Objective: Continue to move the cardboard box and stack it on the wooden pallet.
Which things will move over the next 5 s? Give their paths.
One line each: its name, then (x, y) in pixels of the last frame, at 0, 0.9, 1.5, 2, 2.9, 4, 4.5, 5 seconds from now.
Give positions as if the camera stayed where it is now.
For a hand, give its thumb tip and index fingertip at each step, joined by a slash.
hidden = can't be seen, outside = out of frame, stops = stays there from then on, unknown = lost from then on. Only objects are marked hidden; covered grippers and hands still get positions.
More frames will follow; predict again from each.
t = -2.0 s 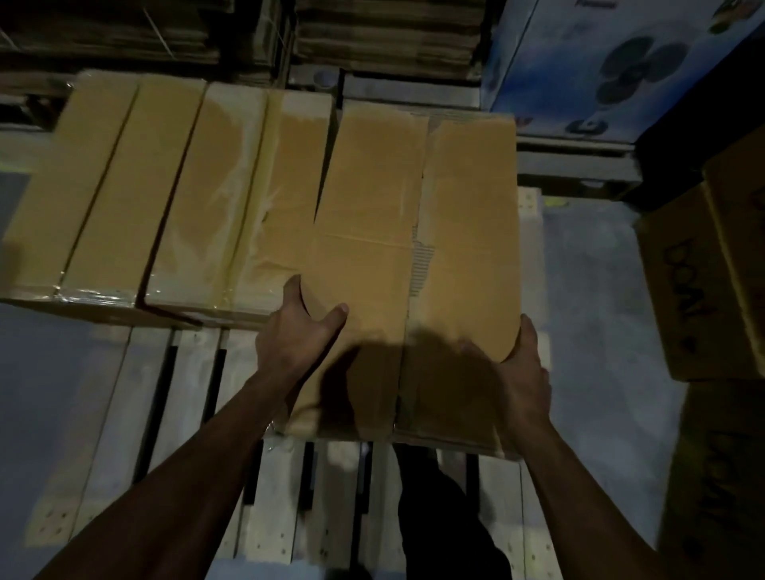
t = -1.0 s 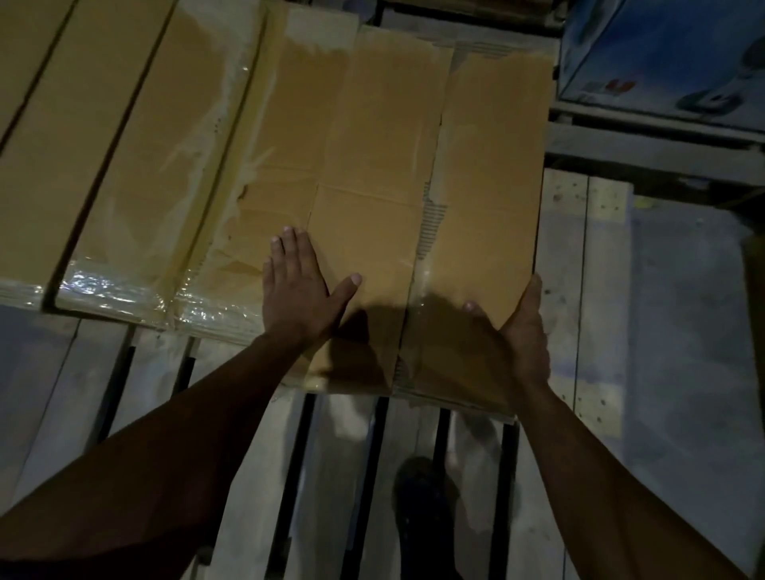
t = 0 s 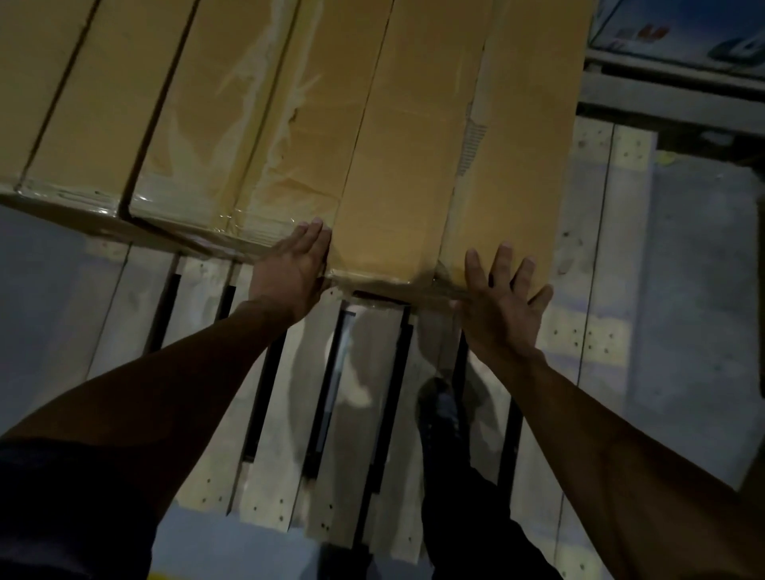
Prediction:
brown cardboard box with torn seam: (466, 138) (468, 132) (467, 134) (468, 135) (453, 152) stops
left hand: (332, 276)/(323, 223) (333, 264)/(333, 219) (324, 279)/(333, 237) (328, 319)/(321, 264) outside unknown
right hand: (455, 297)/(474, 246) (454, 293)/(511, 224) (458, 290)/(501, 233) (446, 331)/(455, 303) unknown

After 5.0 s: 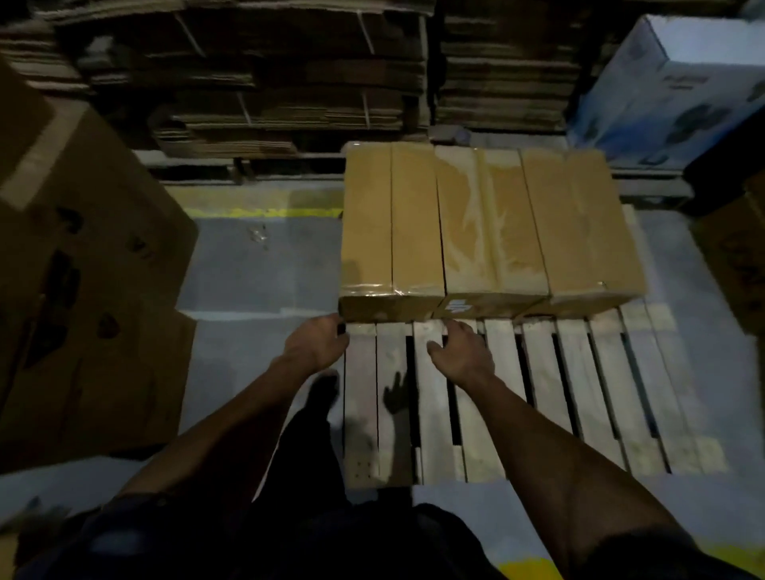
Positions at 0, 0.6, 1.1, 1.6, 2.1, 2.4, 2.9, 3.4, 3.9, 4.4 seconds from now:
left hand: (346, 332)/(339, 322) (354, 272)/(334, 266) unknown
right hand: (427, 340)/(443, 321) (433, 285)/(457, 289) (429, 287)/(461, 291) (432, 285)/(464, 291) (413, 342)/(431, 342) (389, 418)/(411, 420) outside outside outside outside

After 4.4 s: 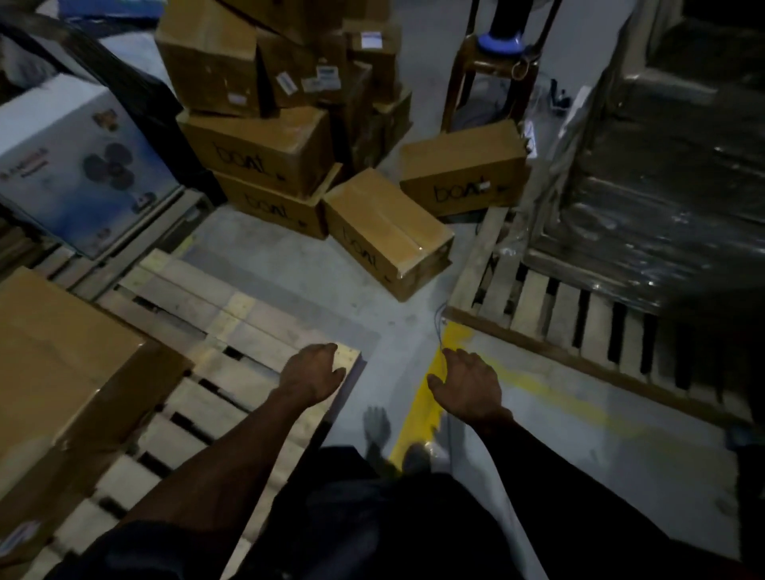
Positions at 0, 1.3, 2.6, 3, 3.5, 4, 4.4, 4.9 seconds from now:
brown boAt box with clear tape: (388, 231) (388, 231) (388, 238) (395, 213) (331, 162) (280, 160) (219, 147) (174, 151)
left hand: (342, 367)/(330, 344) (392, 183)/(375, 198) (376, 222)/(362, 229) (375, 189)/(355, 201) (324, 127)/(287, 160) (271, 122)/(204, 144) (196, 108)/(135, 128) (132, 113)/(77, 135)
right hand: (428, 371)/(448, 347) (436, 159)/(440, 153) (402, 200)/(410, 200) (408, 160)/(412, 161) (364, 97)/(362, 84) (302, 88)/(292, 53) (226, 71)/(214, 45) (160, 73)/(147, 50)

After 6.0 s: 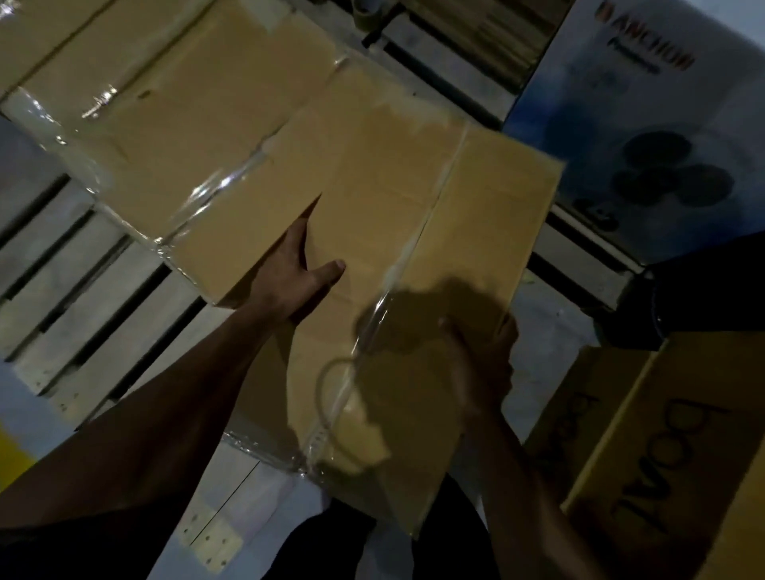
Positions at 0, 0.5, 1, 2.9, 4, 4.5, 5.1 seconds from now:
brown boAt box with clear tape: (388, 293) (393, 264) (389, 250) (379, 249) stops
left hand: (343, 259)/(311, 217) (358, 224)/(332, 189) (352, 230)/(327, 194) (287, 361)/(264, 350) outside outside outside

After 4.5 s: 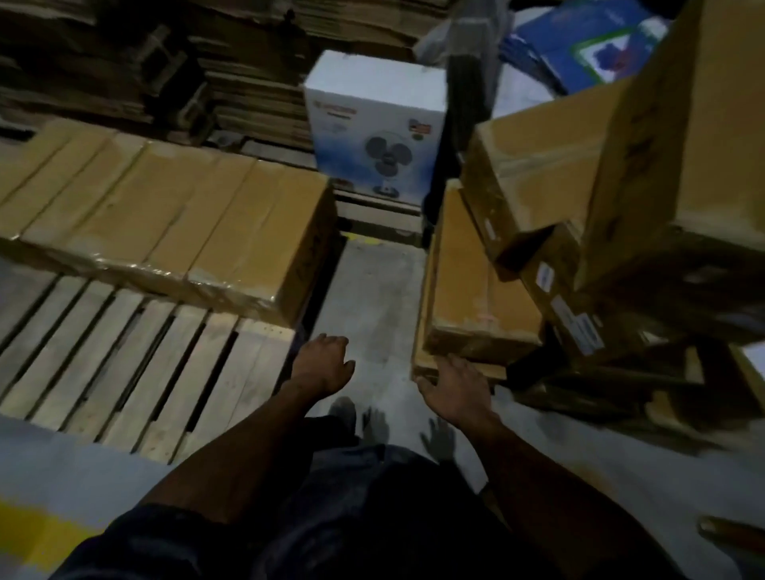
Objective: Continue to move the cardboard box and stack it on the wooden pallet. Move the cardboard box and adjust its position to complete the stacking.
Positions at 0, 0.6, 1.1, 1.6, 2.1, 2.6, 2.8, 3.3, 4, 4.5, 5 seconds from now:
left hand: (354, 357)/(343, 340) (466, 426)/(471, 405) (636, 565)/(649, 542) (669, 575)/(669, 556) (630, 575)/(652, 567) outside/(634, 571) outside/(635, 567) outside outside outside outside
right hand: (420, 376)/(438, 360) (492, 506)/(520, 513) outside outside outside outside outside outside outside outside outside

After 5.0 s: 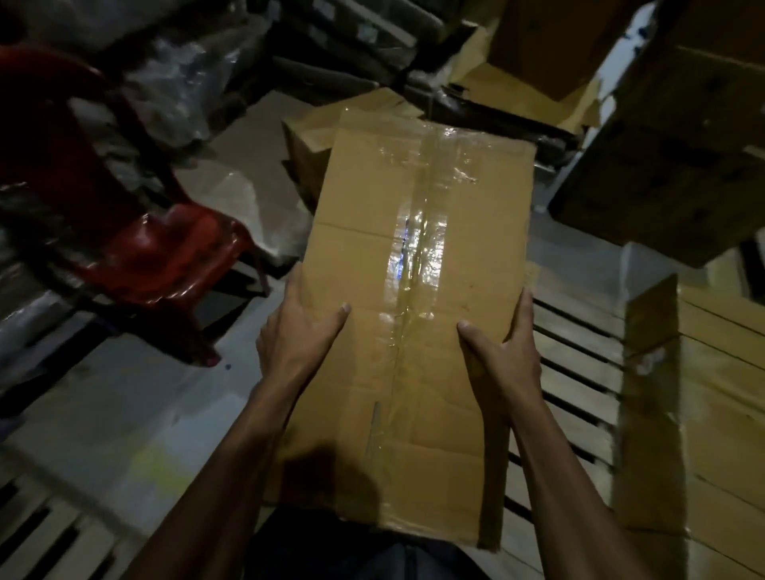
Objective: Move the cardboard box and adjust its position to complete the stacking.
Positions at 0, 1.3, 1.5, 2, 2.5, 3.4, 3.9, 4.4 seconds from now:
brown boAt box with blue-marked tape: (404, 317) (595, 139) (617, 137) (643, 157) (632, 188) (595, 253) (594, 262) (593, 271)
left hand: (346, 301)/(296, 259) (584, 109)/(577, 89) (606, 113)/(608, 93) (647, 132)/(654, 118) (644, 164)/(646, 161) (601, 234)/(612, 229) unknown
right hand: (464, 319)/(532, 286) (628, 151)/(670, 165) (646, 148)/(685, 168) (669, 169)/(697, 195) (652, 200)/(667, 224) (598, 265)/(607, 287) unknown

